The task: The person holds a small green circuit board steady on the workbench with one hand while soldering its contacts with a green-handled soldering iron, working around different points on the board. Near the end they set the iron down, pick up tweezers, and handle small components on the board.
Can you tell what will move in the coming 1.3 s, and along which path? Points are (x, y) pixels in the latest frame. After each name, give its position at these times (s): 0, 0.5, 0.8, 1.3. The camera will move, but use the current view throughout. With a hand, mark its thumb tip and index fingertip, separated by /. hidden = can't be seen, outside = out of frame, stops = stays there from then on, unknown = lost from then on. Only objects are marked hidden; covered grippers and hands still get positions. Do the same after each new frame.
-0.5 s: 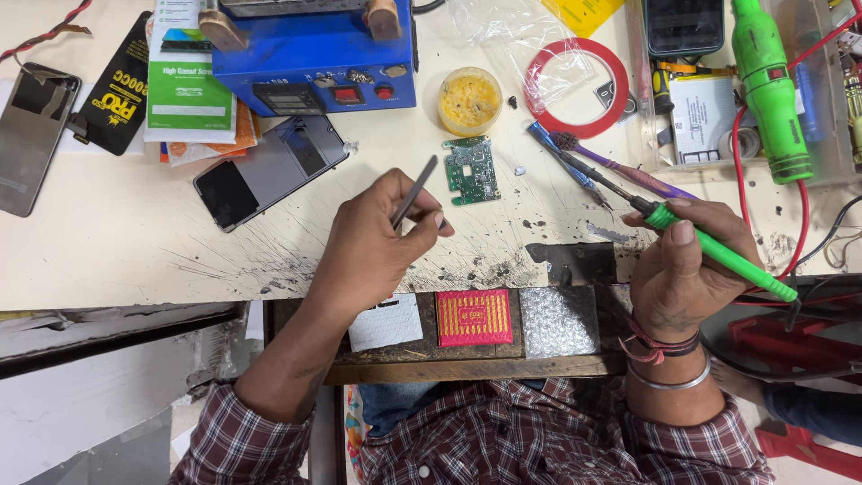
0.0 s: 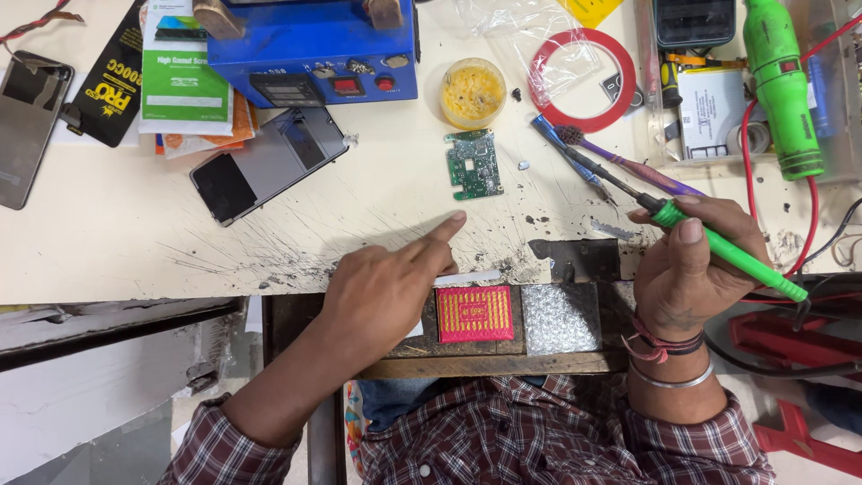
metal tweezers: (458, 279) (453, 287) (453, 305) (460, 316)
left hand: (433, 269)/(446, 239) (431, 291)/(458, 245) (443, 307)/(484, 266) (439, 305)/(483, 254)

